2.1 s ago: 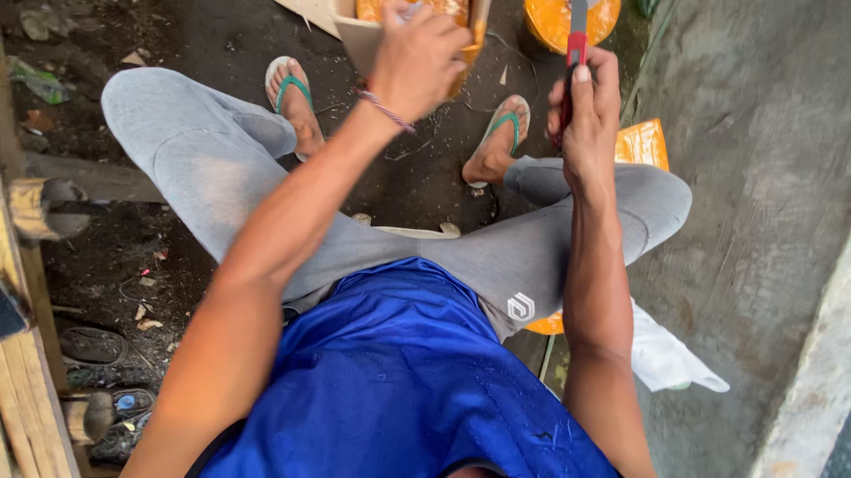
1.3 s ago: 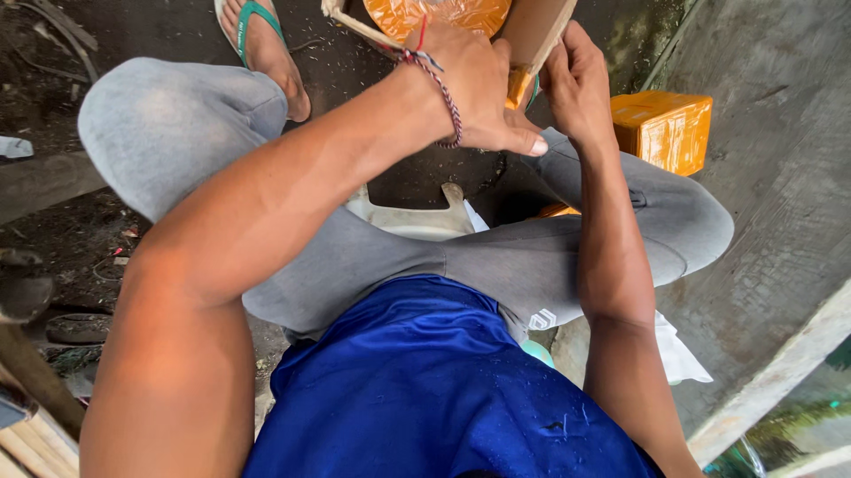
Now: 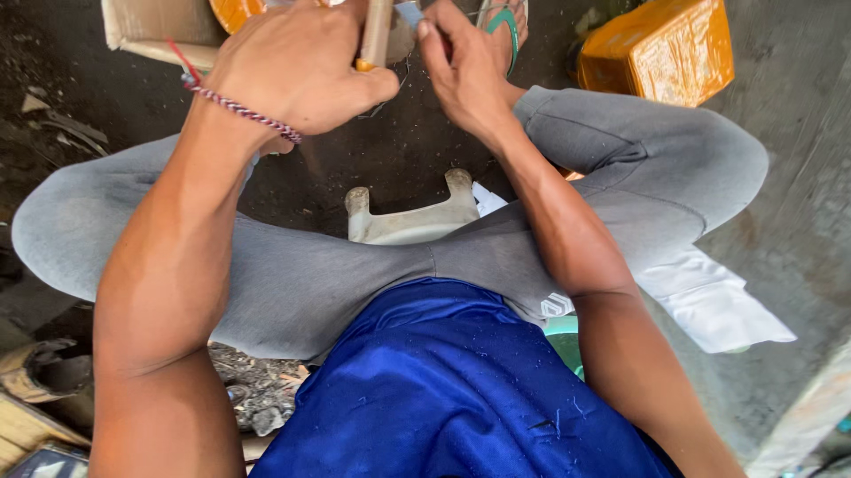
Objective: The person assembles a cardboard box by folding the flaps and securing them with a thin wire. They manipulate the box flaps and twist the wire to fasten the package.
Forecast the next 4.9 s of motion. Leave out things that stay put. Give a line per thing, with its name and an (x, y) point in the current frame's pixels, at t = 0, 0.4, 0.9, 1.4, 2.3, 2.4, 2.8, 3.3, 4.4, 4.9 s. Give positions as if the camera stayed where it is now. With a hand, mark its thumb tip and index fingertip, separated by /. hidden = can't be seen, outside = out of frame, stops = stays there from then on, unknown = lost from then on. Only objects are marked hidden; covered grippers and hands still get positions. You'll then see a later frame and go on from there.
open cardboard box: (246, 16) (253, 9) (285, 22) (313, 18) (322, 17) (320, 19) (325, 16) (326, 18) (310, 10) (295, 2)
red utility knife: (415, 20) (417, 17) hidden hidden hidden hidden hidden hidden (450, 112) (435, 112)
left hand: (384, 81)/(355, 49) (381, 80)/(350, 20) (396, 123)/(371, 21) (389, 127)/(366, 85) (388, 121)/(371, 91) (387, 121)/(368, 84) (387, 122)/(371, 94) (382, 125)/(373, 92) (388, 116)/(370, 97) (382, 103)/(361, 79)
right hand: (426, 26)/(429, 36) (419, 19)/(421, 30) (422, 28)/(412, 35) (416, 59)/(418, 54) (427, 62)/(434, 38) (443, 48)/(439, 38) (422, 50)/(432, 19) (448, 42)/(433, 41) (426, 45)/(423, 41) (422, 41)/(417, 48)

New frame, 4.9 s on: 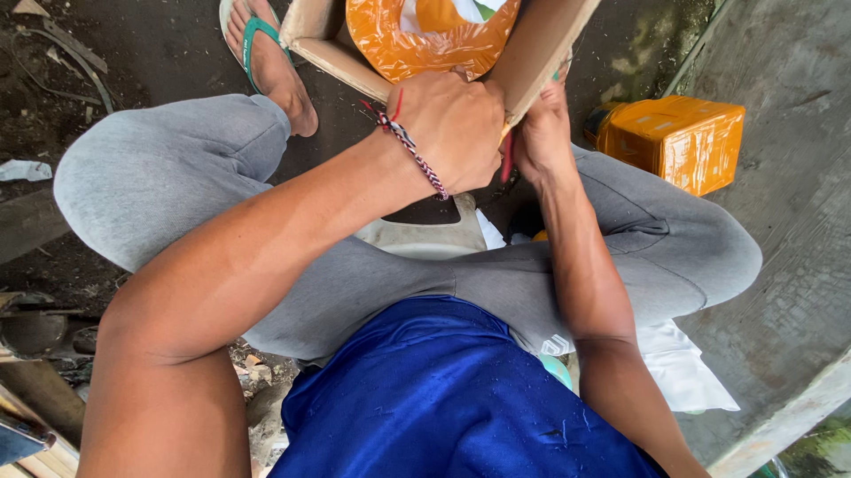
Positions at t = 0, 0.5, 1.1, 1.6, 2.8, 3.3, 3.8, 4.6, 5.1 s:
open cardboard box: (436, 29) (487, 35) (502, 44) (554, 58) (516, 33) (516, 37) (516, 39) (541, 23) (550, 6)
red utility knife: (507, 154) (632, 133) (246, 16) (384, 51) (383, 52) (382, 47) (379, 44) (372, 38) (383, 36)
right hand: (517, 89)/(509, 93) (682, 128)/(663, 123) (396, 119)/(435, 29) (513, 190)/(516, 136) (460, 116)/(443, 36) (460, 109)/(437, 39) (459, 107)/(441, 36) (460, 101)/(443, 74) (465, 104)/(457, 91)

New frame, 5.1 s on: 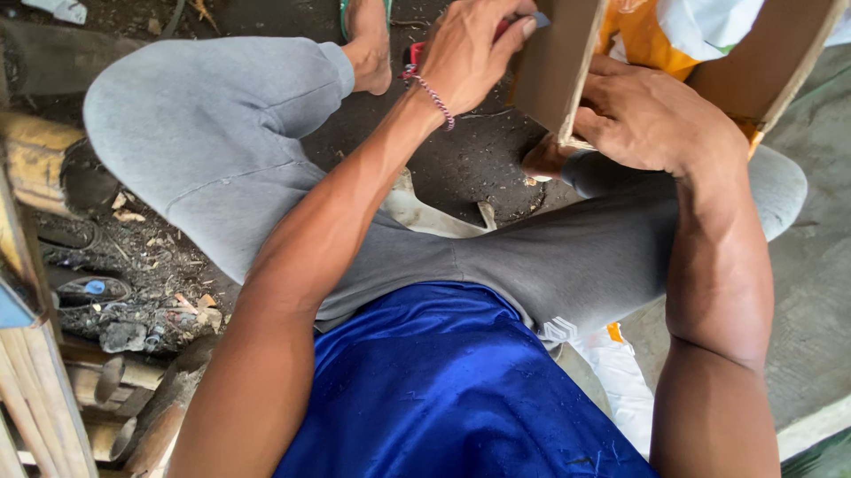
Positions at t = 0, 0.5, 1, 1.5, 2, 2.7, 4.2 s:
open cardboard box: (672, 46) (643, 81) (611, 88) (603, 86) (607, 87) (608, 87) (603, 75)
red utility knife: (499, 29) (484, 42) (480, 43) (490, 47) hidden hidden hidden
left hand: (527, 24)/(522, 18) (513, 32)/(512, 30) (512, 34)/(511, 29) (518, 37)/(519, 30) (517, 41)/(519, 41) (517, 37)/(517, 31) (521, 35)/(522, 36)
right hand: (569, 118)/(555, 103) (559, 122)/(544, 62) (557, 121)/(555, 50) (553, 124)/(555, 53) (554, 124)/(557, 55) (554, 122)/(555, 58) (554, 118)/(550, 58)

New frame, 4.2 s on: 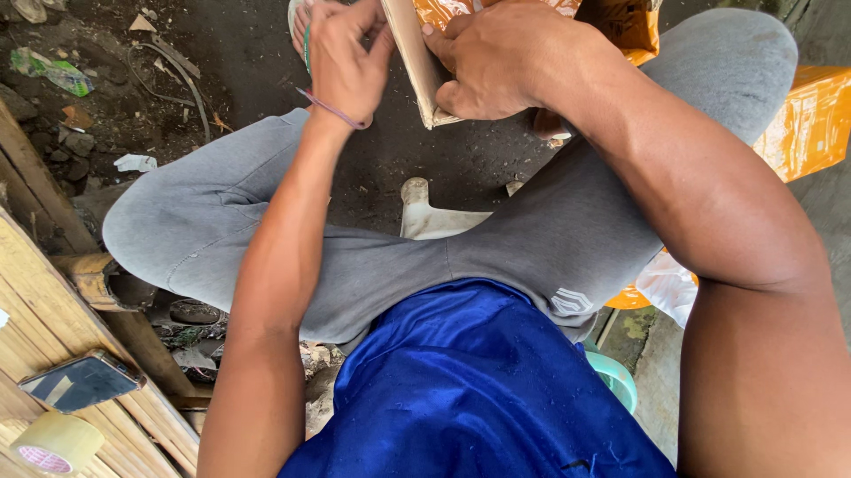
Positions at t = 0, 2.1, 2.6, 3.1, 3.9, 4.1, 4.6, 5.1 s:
open cardboard box: (516, 21) outside stops
right hand: (448, 89)/(437, 33) (597, 43)/(604, 14) outside unknown

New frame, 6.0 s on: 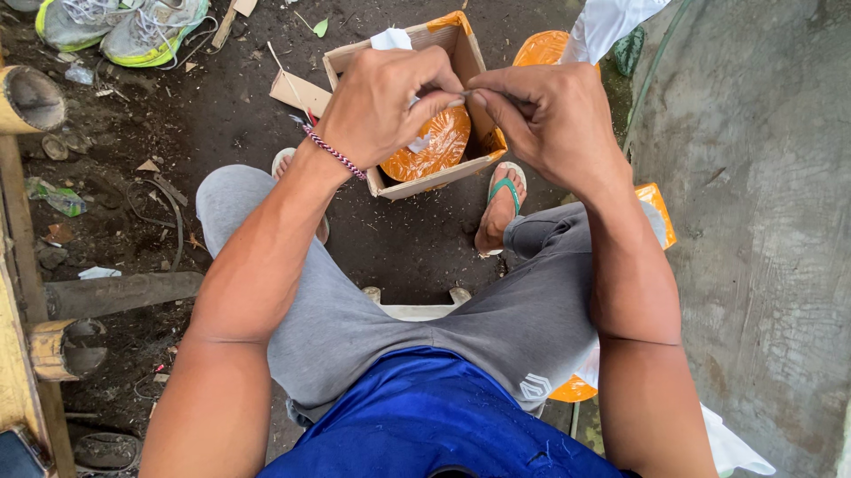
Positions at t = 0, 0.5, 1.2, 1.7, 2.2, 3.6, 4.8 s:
thin wire: (468, 92) (470, 83) (480, 86) (491, 93) (473, 99) (488, 113) (487, 92)
left hand: (458, 100)/(446, 88) (448, 96)/(465, 78) (466, 91)/(456, 97) (437, 74)/(446, 77) (464, 102)/(454, 110) (477, 104)/(465, 117) (478, 103)/(466, 99)
right hand: (481, 94)/(478, 84) (490, 87)/(487, 80) (493, 94)/(488, 86) (494, 98)/(495, 92) (491, 105)/(489, 97) (501, 112)/(501, 109) (493, 93)/(494, 93)

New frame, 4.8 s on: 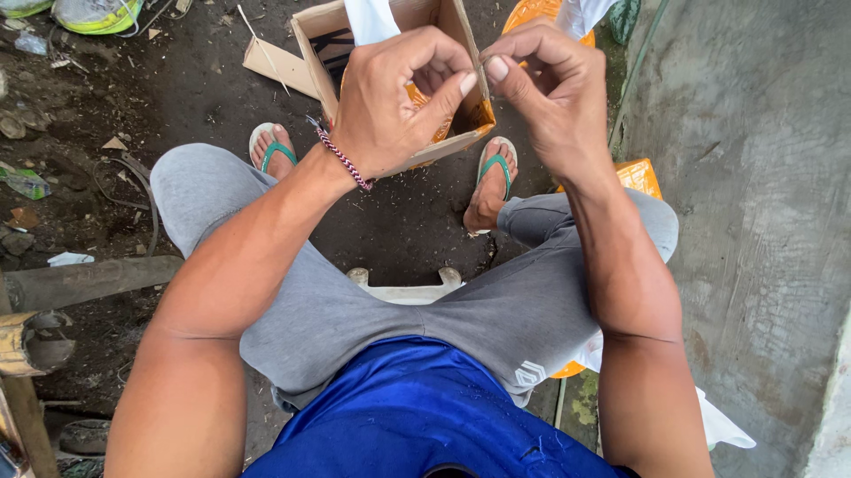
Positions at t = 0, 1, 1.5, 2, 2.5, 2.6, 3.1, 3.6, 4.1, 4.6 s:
open cardboard box: (392, 77) (392, 77) (392, 77) (392, 77) (398, 97) (405, 98) (372, 115) (382, 119) (373, 112) (368, 127)
thin wire: (481, 62) (491, 67) (488, 78) (485, 84) (461, 121) (458, 126) (445, 145) (438, 143) stops
left hand: (471, 74)/(458, 70) (469, 73)/(464, 54) (476, 76)/(467, 97) (475, 85)/(471, 79) (517, 109)/(460, 121) (511, 121)/(468, 122) (430, 192)/(414, 147) (436, 182)/(417, 109) (418, 173)/(406, 105) (421, 142)/(419, 130)
right hand: (488, 64)/(488, 64) (495, 66)/(500, 70) (491, 78)/(494, 77) (489, 79)/(490, 70) (543, 49)/(558, 61) (527, 67)/(534, 72) (453, 139)/(451, 139) (444, 141)/(443, 140) (439, 138)/(437, 139) (435, 142)/(431, 138)

